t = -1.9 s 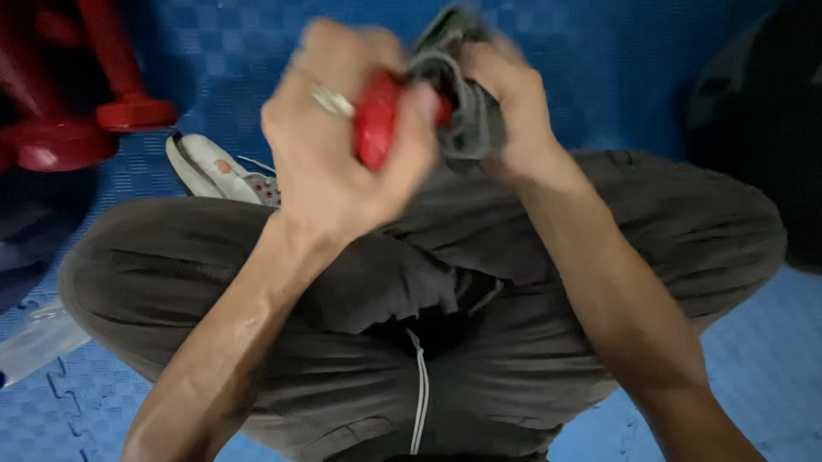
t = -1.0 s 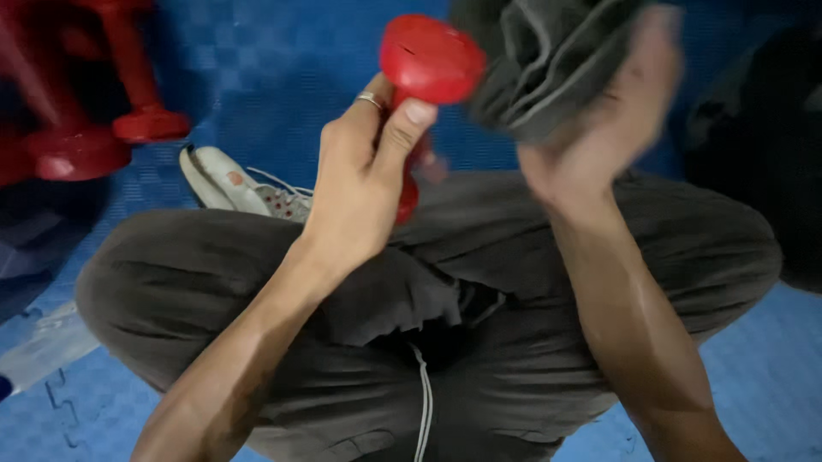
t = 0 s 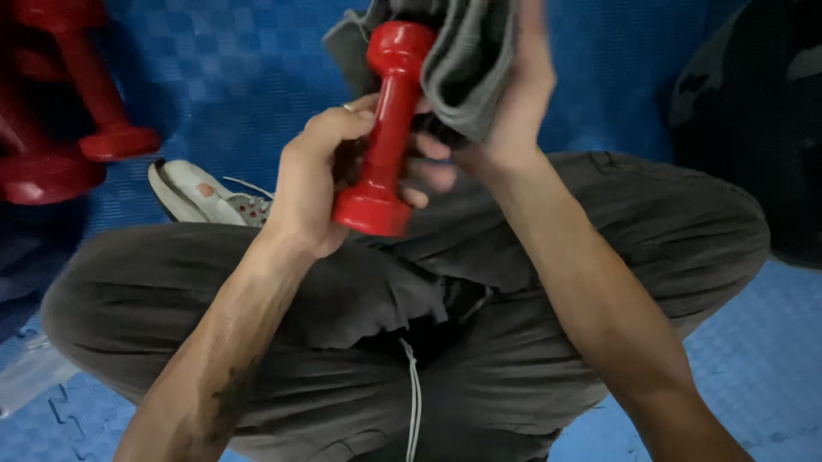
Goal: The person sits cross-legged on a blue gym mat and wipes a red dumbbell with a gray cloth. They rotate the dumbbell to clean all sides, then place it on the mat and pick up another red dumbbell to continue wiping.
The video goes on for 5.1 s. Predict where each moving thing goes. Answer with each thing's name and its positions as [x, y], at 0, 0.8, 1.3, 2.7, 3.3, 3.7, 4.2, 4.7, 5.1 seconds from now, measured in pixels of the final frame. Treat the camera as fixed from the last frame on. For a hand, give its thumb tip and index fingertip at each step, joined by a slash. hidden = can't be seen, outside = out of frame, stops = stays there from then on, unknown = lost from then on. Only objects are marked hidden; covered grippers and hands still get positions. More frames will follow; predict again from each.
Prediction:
small red dumbbell: [388, 128] [401, 123] [342, 130] [353, 97] [329, 102] [344, 102] [325, 116] [327, 94] [368, 94]
gray cloth: [452, 58] [404, 39] [394, 155] [395, 118] [352, 131] [429, 66] [372, 119] [389, 107] [431, 101]
left hand: [375, 126]/[430, 117] [424, 141]/[383, 94] [362, 135]/[342, 126] [377, 90]/[315, 62] [334, 60]/[306, 90] [301, 44]/[300, 94] [266, 33]/[280, 77] [220, 41]/[280, 75] [314, 80]/[325, 82]
right hand: [525, 18]/[433, 97] [420, 43]/[422, 68] [403, 192]/[376, 116] [359, 137]/[355, 114] [353, 165]/[339, 124] [423, 112]/[410, 88] [419, 70]/[366, 72] [367, 116]/[369, 74] [413, 72]/[407, 64]

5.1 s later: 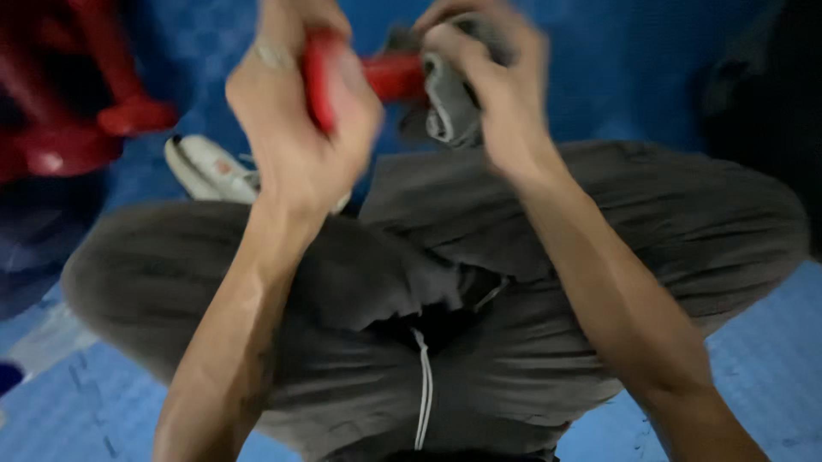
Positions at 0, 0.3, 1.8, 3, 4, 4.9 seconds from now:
small red dumbbell: [388, 78] [418, 98] [400, 76] [372, 111] [457, 137] [445, 161]
gray cloth: [452, 87] [478, 105] [480, 88] [636, 30] [508, 48] [501, 119]
left hand: [335, 62]/[345, 64] [319, 57]/[371, 89] [312, 58]/[351, 48] [369, 78]/[396, 107] [419, 167]/[453, 126] [404, 193]/[455, 143]
right hand: [435, 56]/[428, 49] [455, 87]/[482, 53] [488, 68]/[486, 61] [731, 37]/outside [529, 97]/[540, 58] [460, 55]/[450, 86]

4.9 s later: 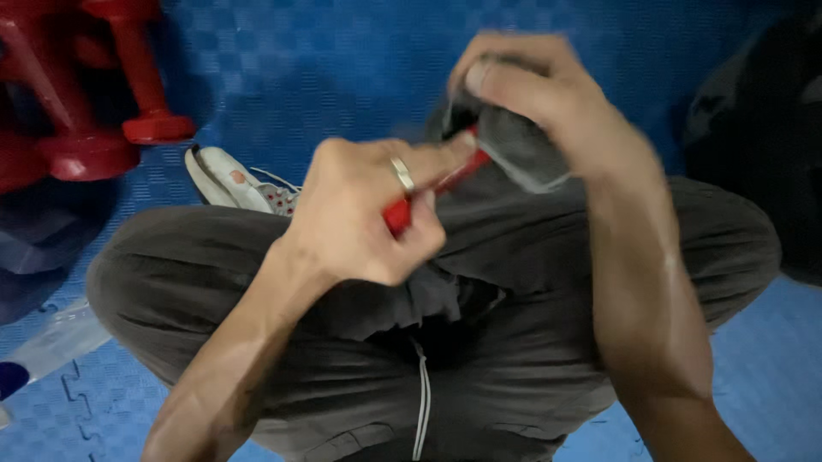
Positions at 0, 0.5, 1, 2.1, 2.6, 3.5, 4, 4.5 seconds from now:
small red dumbbell: [456, 171] [409, 97] [423, 129] [422, 115] [393, 120] [393, 116] [331, 77] hidden
gray cloth: [507, 135] [617, 39] [501, 77] [510, 89] [426, 135] [439, 110] [486, 50] [420, 46]
left hand: [418, 198]/[467, 154] [337, 125]/[393, 94] [369, 130]/[418, 109] [378, 78]/[364, 103] [391, 108]/[368, 125] [396, 90]/[380, 88] [342, 72]/[328, 65] [349, 72]/[341, 55]
right hand: [472, 77]/[460, 104] [687, 10]/outside [473, 128]/[506, 39] [544, 113]/[547, 108] [428, 161]/[404, 79] [453, 120]/[464, 120] [567, 22]/[509, 5] [404, 109]/[391, 52]

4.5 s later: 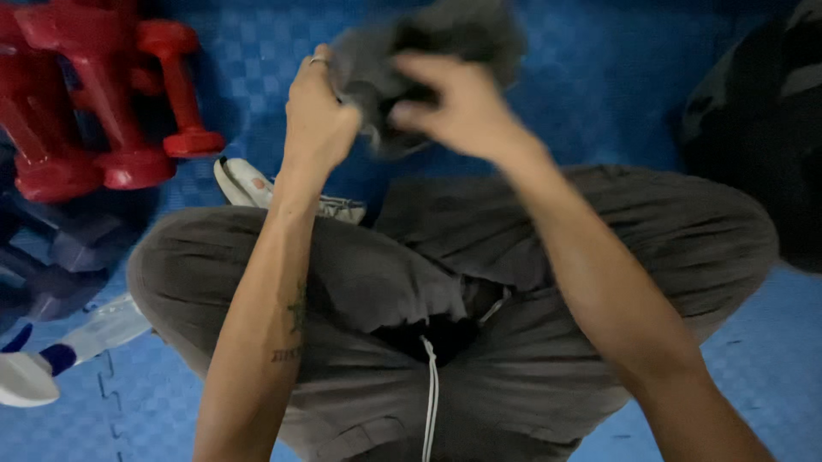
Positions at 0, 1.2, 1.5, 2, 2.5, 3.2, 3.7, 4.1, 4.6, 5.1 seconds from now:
small red dumbbell: hidden [358, 71] [390, 134] [406, 172] [431, 106] [441, 120] [398, 95] [375, 85] [407, 102] [382, 124]
gray cloth: [417, 67] [482, 48] [465, 55] [401, 95] [445, 79] [461, 120] [506, 67] [474, 82] [458, 73] [435, 125]
left hand: [356, 91]/[349, 77] [353, 67]/[385, 76] [401, 106]/[404, 131] [429, 144]/[436, 167] [439, 117]/[407, 108] [420, 114]/[407, 129] [341, 88]/[345, 108] [317, 83]/[320, 105] [368, 102]/[361, 122] [351, 111]/[349, 120]
right hand: [406, 122]/[392, 72] [542, 37]/[528, 81] [495, 70]/[512, 114] [422, 132]/[399, 99] [448, 67]/[452, 86] [449, 77]/[460, 98] [584, 6]/[584, 40] [512, 69]/[518, 63] [464, 89]/[476, 42] [450, 72]/[433, 90]

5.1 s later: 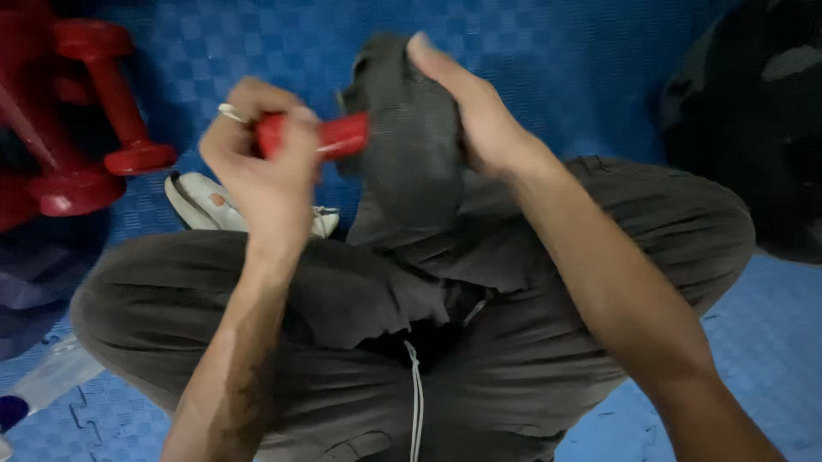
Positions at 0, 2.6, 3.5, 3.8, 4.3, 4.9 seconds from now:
gray cloth: [405, 128] [474, 63] [394, 80] [459, 84] [490, 47] [425, 102]
left hand: [307, 126]/[305, 138] outside [402, 129]/outside [478, 15]/outside outside [374, 126]/[371, 95]

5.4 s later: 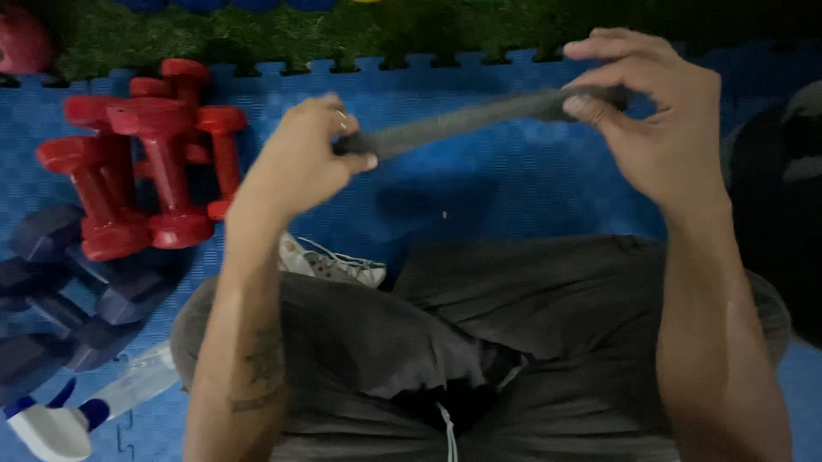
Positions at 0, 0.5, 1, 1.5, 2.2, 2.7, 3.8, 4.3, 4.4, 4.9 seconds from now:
gray cloth: [473, 118] [458, 116] [445, 130] [455, 156] [574, 105] [657, 92] [484, 196] [521, 135] [525, 125] [446, 193]
small red dumbbell: [226, 163] [226, 163] [226, 163] [226, 163] [226, 163] [233, 157] [448, 204] [459, 184] [466, 167] [424, 188]
left hand: [372, 165]/[351, 168] [311, 97]/[296, 124] [262, 69]/[275, 101] [467, 169]/[457, 121] [262, 113]/[254, 108] [245, 191]/[188, 138] [458, 242]/[450, 199] [417, 173]/[417, 186] [416, 169]/[413, 175] [436, 202]/[416, 191]
right hand: [572, 102]/[568, 91] [630, 80]/[626, 68] [623, 110]/[616, 110] [486, 179]/[460, 147] [687, 96]/[591, 52] [774, 82]/[699, 35] [452, 156]/[453, 167] [511, 165]/[527, 124] [538, 155]/[545, 111] [447, 224]/[428, 186]

